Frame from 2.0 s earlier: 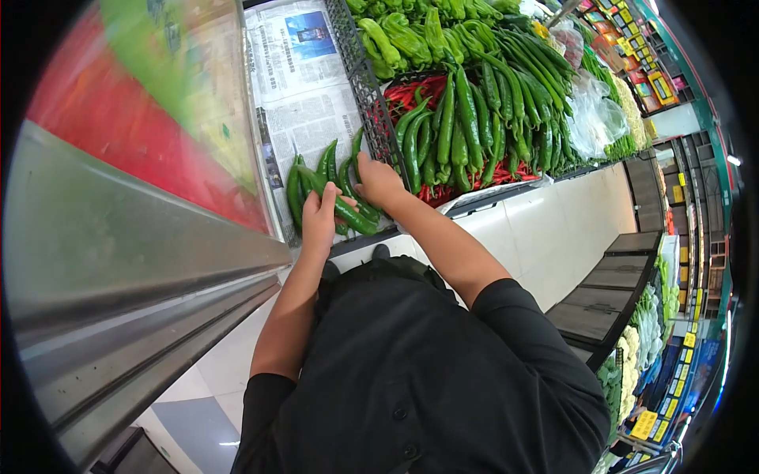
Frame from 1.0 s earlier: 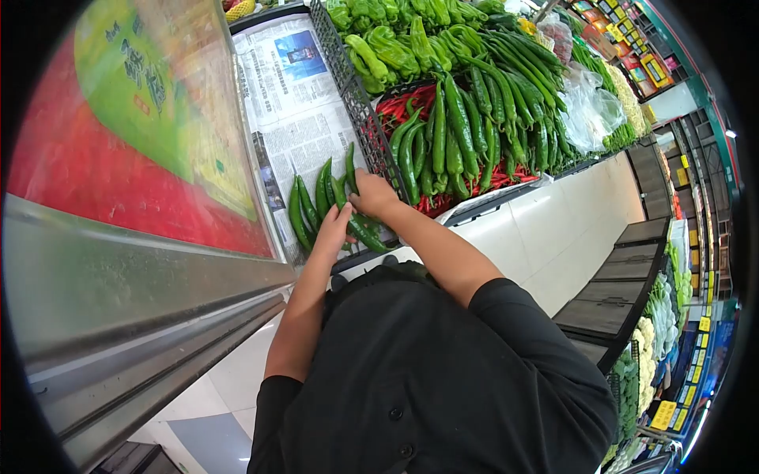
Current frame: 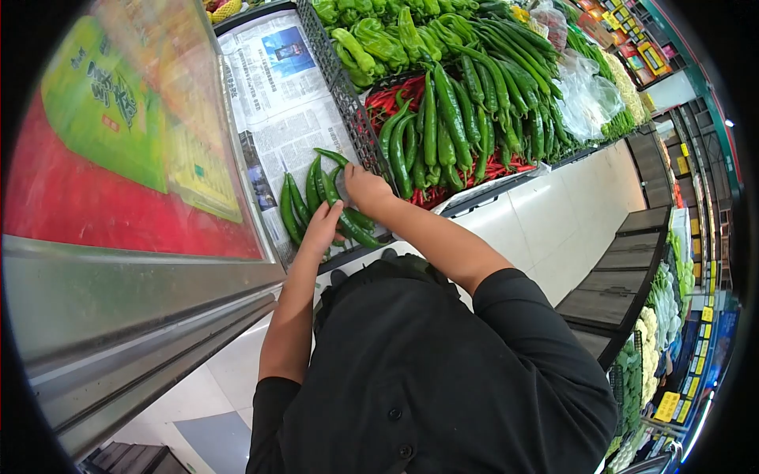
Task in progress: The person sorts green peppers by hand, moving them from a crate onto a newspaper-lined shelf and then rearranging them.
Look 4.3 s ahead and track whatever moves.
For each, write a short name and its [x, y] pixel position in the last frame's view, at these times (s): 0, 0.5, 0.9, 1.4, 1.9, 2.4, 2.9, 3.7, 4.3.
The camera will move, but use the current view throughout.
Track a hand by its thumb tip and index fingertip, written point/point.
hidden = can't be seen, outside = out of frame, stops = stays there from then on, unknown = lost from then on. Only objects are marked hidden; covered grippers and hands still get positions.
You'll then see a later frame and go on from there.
long green pepper: [352, 228] [352, 241] [352, 243] [350, 241] [339, 234] [338, 235] [358, 233] [341, 233] [340, 232]
slender green pepper: [338, 160] [336, 165] [339, 161] [345, 163] [344, 166] [344, 166] [348, 187] [332, 185] [332, 185]
curved green pepper: [334, 194] [334, 194] [334, 194] [334, 194] [334, 194] [332, 192] [363, 161] [346, 185] [350, 193]
left hand: [339, 202]/[345, 201] [345, 207]/[350, 209] [341, 209]/[345, 211] [339, 207]/[346, 207] [327, 206]/[333, 205] [317, 206]/[329, 207] [352, 197]/[359, 201] [328, 201]/[334, 202] [328, 198]/[335, 199]
right hand: [359, 198]/[354, 166] [352, 192]/[356, 167] [350, 187]/[357, 168] [348, 199]/[357, 168] [350, 205]/[346, 177] [344, 216]/[346, 202] [364, 196]/[369, 183] [361, 210]/[355, 187] [372, 211]/[361, 196]

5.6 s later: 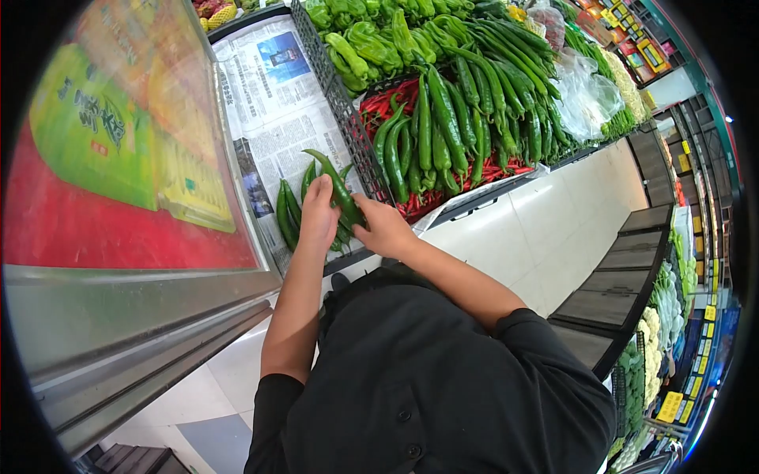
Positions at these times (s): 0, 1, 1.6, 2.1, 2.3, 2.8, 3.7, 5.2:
long green pepper: [338, 192] [354, 178] [358, 174] [357, 165] [357, 163] [359, 173] [278, 204] [275, 206]
left hand: [325, 176]/[335, 178] [375, 202]/[355, 202] [369, 203]/[358, 196] [371, 197]/[364, 177] [372, 198]/[364, 177] [368, 203]/[357, 178] [282, 216]/[280, 211] [298, 246]/[274, 221]
right hand: [356, 227]/[353, 195] [388, 214]/[376, 191] [415, 204]/[402, 187] [469, 154]/[466, 135] [466, 155]/[461, 138] [465, 148]/[459, 135] [458, 145]/[452, 135] [451, 151]/[460, 117]

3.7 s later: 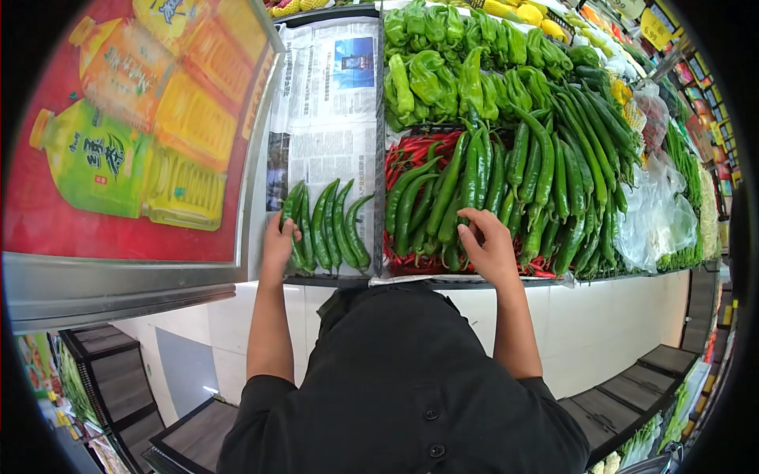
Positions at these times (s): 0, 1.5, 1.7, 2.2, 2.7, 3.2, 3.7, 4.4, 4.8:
long straight green pepper: [471, 177] [471, 177] [476, 182] [349, 195] [294, 214] [296, 216] [296, 217] [304, 224] [304, 224]
left hand: [290, 219]/[292, 212] [289, 250]/[276, 222] [289, 253]/[276, 224] [287, 258]/[279, 228] [290, 261]/[283, 232] [292, 261]/[288, 233] [295, 265]/[287, 234] [293, 255]/[285, 227] [431, 219]/[430, 196]
right hand: [463, 228]/[463, 214] [459, 230]/[485, 196] [465, 226]/[496, 193] [344, 232]/[361, 192] [298, 244]/[308, 207] [299, 253]/[304, 217] [298, 255]/[304, 219] [344, 260]/[358, 218] [451, 257]/[472, 225]

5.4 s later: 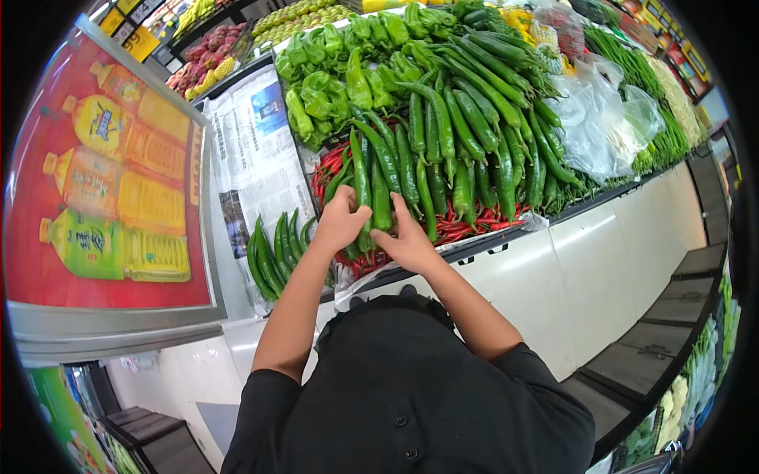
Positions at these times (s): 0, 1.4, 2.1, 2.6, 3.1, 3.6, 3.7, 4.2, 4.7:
long light green pepper: [362, 181] [271, 253] [270, 251] [269, 251] [270, 252] hidden hidden hidden hidden
thick green pepper: [381, 197] [350, 200] [286, 255] [287, 254] [286, 254] hidden hidden hidden hidden
dark green pepper: hidden [368, 174] [368, 174] [368, 174] [368, 174] [368, 174] [368, 174] [367, 168] [293, 226]
left hand: [362, 207]/[355, 198] [283, 277]/[265, 263] [278, 273]/[264, 261] [277, 273]/[263, 261] [279, 276]/[264, 264] [307, 229]/[300, 220] [335, 209]/[330, 198] [375, 175]/[358, 167] [291, 247]/[288, 238]
right hand: [373, 230]/[393, 191] [341, 250]/[352, 207] [292, 289]/[296, 262] [291, 285]/[305, 276] [294, 287]/[305, 278] [347, 220]/[353, 211] [361, 220]/[368, 211] [403, 233]/[404, 223] [381, 226]/[376, 211]

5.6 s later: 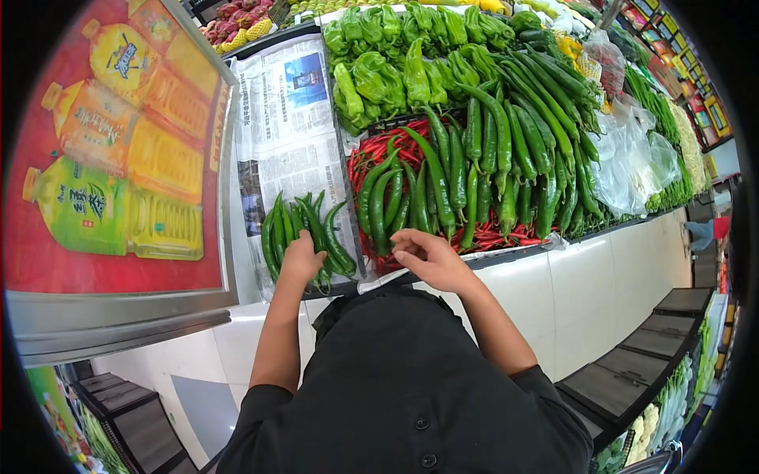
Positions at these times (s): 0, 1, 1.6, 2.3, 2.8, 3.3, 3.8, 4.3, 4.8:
long curved green pepper: [434, 172] [434, 172] [434, 172] [423, 161] [381, 143] [319, 216] [319, 216] [314, 218] [309, 215]
left hand: [325, 255]/[307, 244] [307, 261]/[299, 252] [308, 262]/[299, 253] [306, 243]/[297, 240] [295, 248]/[288, 247] [306, 255]/[303, 244] [315, 267]/[315, 241] [315, 267]/[316, 245] [329, 252]/[335, 230]
right hand: [398, 257]/[393, 243] [318, 256]/[326, 237] [318, 258]/[329, 239] [425, 190]/[440, 167] [374, 176]/[391, 148] [320, 233]/[332, 215] [324, 237]/[334, 220] [321, 243]/[332, 225] [443, 205]/[466, 178]

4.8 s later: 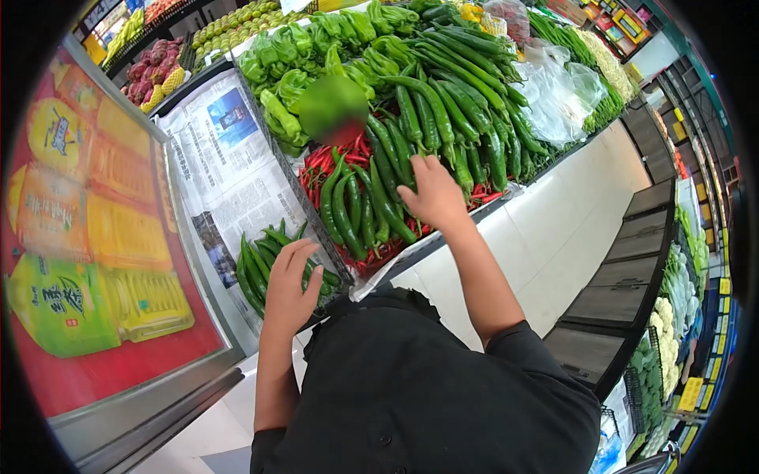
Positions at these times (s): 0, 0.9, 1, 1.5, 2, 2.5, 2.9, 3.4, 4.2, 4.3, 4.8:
hooked green pepper: [421, 166] [411, 144] [392, 143] [272, 238] [308, 241] [309, 237] [332, 227] stops
large glossy green pepper: [401, 149] [401, 149] [401, 149] [401, 149] [401, 149] [401, 149] [401, 149] [395, 141] [378, 161] [359, 164] [283, 264]
left hand: [317, 271]/[316, 248] [312, 270]/[311, 256] [314, 261]/[316, 247] [284, 237]/[281, 242] [330, 258]/[308, 253] [325, 256]/[305, 247] [311, 232]/[296, 227] [414, 185]/[412, 164] [379, 168]/[369, 169] [356, 179]/[347, 175] [308, 273]/[293, 263]
right hand: [404, 190]/[417, 159] [405, 172]/[418, 144] [392, 197]/[405, 151] [321, 257]/[316, 218] [341, 257]/[331, 224] [355, 250]/[344, 220] [419, 159]/[421, 132] [433, 167]/[435, 144] stops

